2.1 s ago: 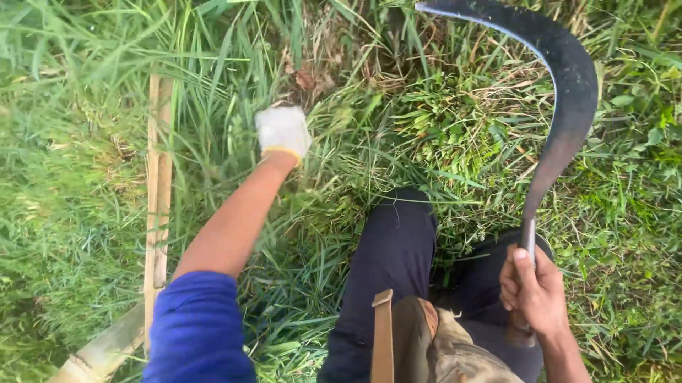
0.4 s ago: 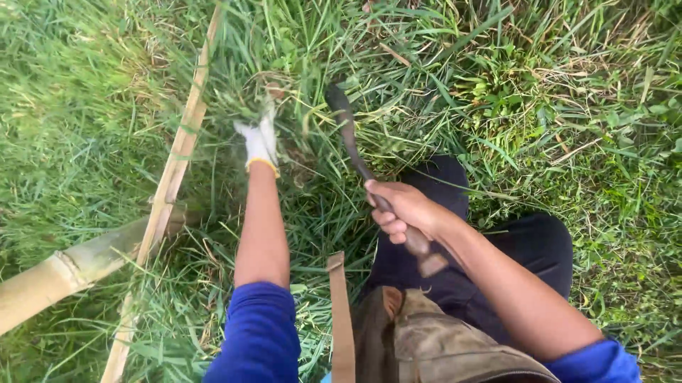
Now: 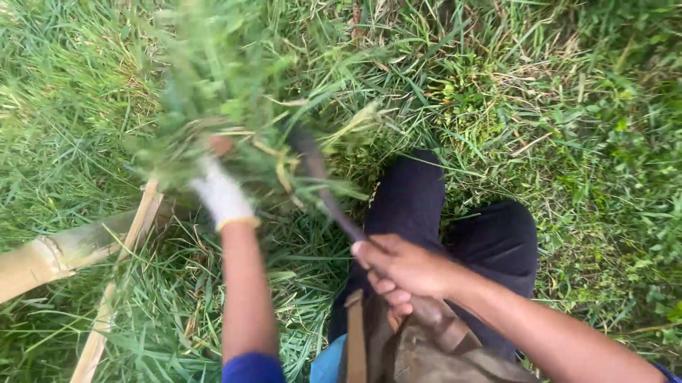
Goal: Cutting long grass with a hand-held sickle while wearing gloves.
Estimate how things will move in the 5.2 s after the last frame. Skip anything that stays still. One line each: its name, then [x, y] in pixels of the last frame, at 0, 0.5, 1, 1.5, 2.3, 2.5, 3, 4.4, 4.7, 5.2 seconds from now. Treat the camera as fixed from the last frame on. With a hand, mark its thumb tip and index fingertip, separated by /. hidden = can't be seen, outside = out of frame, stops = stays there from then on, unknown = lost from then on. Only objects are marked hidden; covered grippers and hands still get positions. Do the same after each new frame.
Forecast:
curved sickle with wooden handle: [323, 189] [231, 279] [512, 148] [576, 144] outside outside outside outside outside outside
short chunk of weathered wood: hidden hidden hidden hidden [596, 144] [672, 277] [613, 300] stops
tangled bunch of grass and dry leaves: [234, 122] [211, 165] [170, 241] hidden hidden hidden hidden hidden hidden hidden
right hand: [353, 247]/[368, 265] [271, 316]/[295, 325] [501, 224]/[499, 241] [545, 213]/[528, 220] [624, 318]/[612, 322] outside outside [479, 26]/[489, 6] outside outside

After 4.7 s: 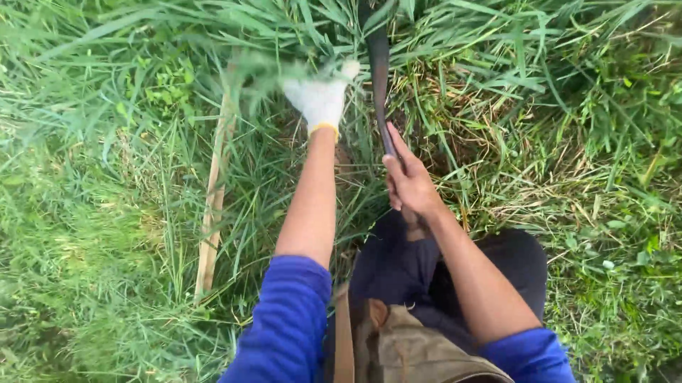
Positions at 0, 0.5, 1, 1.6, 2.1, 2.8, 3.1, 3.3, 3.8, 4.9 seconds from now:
curved sickle with wooden handle: [379, 90] [362, 88] [358, 112] [416, 215] [487, 216] [478, 209] [382, 163] [337, 172] [472, 236] [499, 78]
bunch of long grass blades: [325, 37] [337, 14] [323, 28] [284, 72] [236, 250] hidden hidden hidden hidden hidden
small tuft of grass: hidden hidden hidden hidden hidden [271, 77] [251, 99] [253, 96] [274, 169] hidden
left hand: [353, 65]/[292, 68] [367, 11]/[337, 1] [341, 24]/[317, 20] [317, 76]/[290, 67] [258, 268]/[216, 251] [288, 101]/[275, 87] [271, 112]/[239, 96] [272, 112]/[238, 95] [278, 194]/[264, 179] [475, 28]/outside
right hand: [385, 164]/[391, 130] [376, 138]/[370, 161] [372, 160]/[373, 183] [429, 284]/[432, 306] [489, 308]/[487, 325] [470, 302]/[473, 320] [394, 236]/[397, 256] [354, 223]/[362, 241] [467, 320]/[463, 335] [474, 141]/[462, 157]

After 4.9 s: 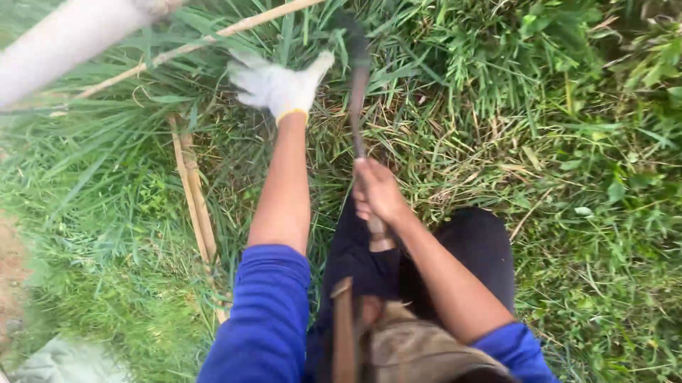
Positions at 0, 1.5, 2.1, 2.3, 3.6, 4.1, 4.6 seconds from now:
curved sickle with wooden handle: [357, 96] [374, 118] [400, 165] [356, 160] [248, 103] [238, 95] [223, 111]
bunch of long grass blades: [288, 43] [153, 183] [160, 115] [156, 113] hidden hidden [248, 80]
left hand: [327, 59]/[232, 53] [203, 175]/[212, 180] [179, 102]/[165, 105] [169, 95]/[166, 105] unknown
right hand: [363, 158]/[362, 174] [387, 199]/[384, 219] [395, 256]/[400, 267] [356, 244]/[362, 253] [268, 144]/[278, 163] [260, 126]/[271, 146] [244, 153]/[257, 169]

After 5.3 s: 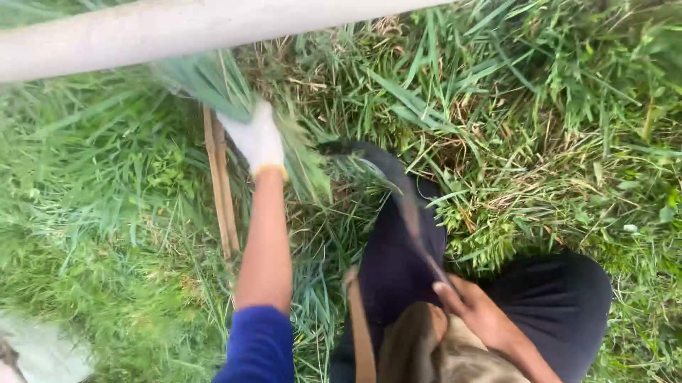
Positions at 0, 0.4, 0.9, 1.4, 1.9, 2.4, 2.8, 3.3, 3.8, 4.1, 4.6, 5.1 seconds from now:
curved sickle with wooden handle: [410, 218] [568, 248] outside outside outside outside outside outside outside outside outside outside
bunch of long grass blades: [234, 96] [328, 157] [269, 268] hidden hidden hidden hidden hidden hidden hidden hidden hidden
left hand: [265, 103]/[225, 91] [342, 216]/[308, 184] [274, 293]/[236, 284] [311, 307]/[270, 276] outside outside outside outside outside outside outside outside
right hand: [435, 281]/[444, 297] [533, 333]/[521, 346] outside outside outside outside outside outside outside outside outside outside

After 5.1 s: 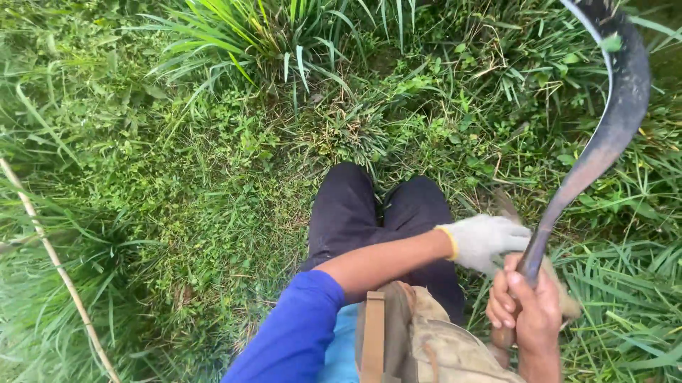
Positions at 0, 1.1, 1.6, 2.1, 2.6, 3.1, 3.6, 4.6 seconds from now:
curved sickle with wooden handle: [581, 176] [382, 60] [318, 51] [319, 13] [357, 84] [356, 165] [377, 56] [265, 8]
short chunk of weathered wood: [541, 266] [523, 225] stops
thick bunch of long grass blades: [272, 32] [272, 32] [272, 32] [302, 18] [301, 9] [268, 7] [227, 139] hidden
left hand: [498, 270]/[537, 246] [317, 88]/[257, 87] outside outside/[296, 3] [304, 8]/outside outside [266, 105]/[245, 126] unknown
right hand: [515, 274]/[508, 269] [375, 94]/[365, 100] [318, 56]/[317, 66] [331, 40]/[332, 51] [363, 116]/[366, 127] [379, 199]/[383, 211] [382, 102]/[375, 116] [279, 24]/[287, 34]

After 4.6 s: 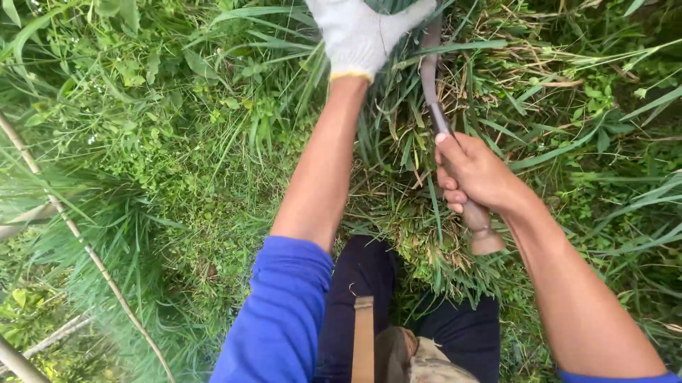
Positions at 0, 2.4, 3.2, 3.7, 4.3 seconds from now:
curved sickle with wooden handle: [429, 80] outside [603, 309] [509, 214] [455, 284]
thick bunch of long grass blades: hidden outside [568, 372] stops
handful of grass and weeds: hidden hidden [477, 124] [419, 111] [355, 152]
right hand: [437, 138]/[441, 162] outside [527, 369]/[523, 367] [482, 286]/[466, 292] [438, 352]/[432, 362]

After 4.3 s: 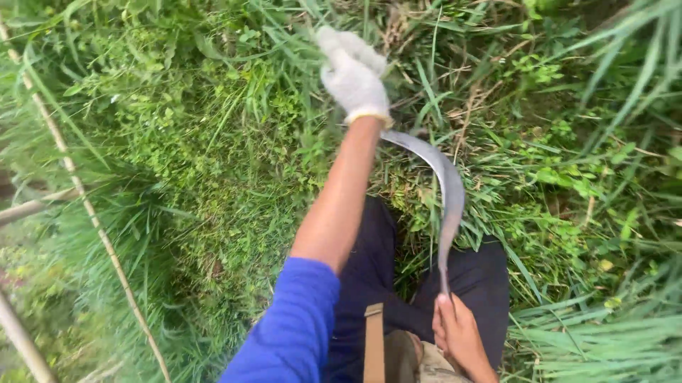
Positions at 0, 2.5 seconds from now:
curved sickle with wooden handle: [450, 223] outside
handful of grass and weeds: [325, 53] outside
left hand: [322, 35]/[353, 59] outside
right hand: [442, 296]/[437, 310] [611, 214]/[597, 225]

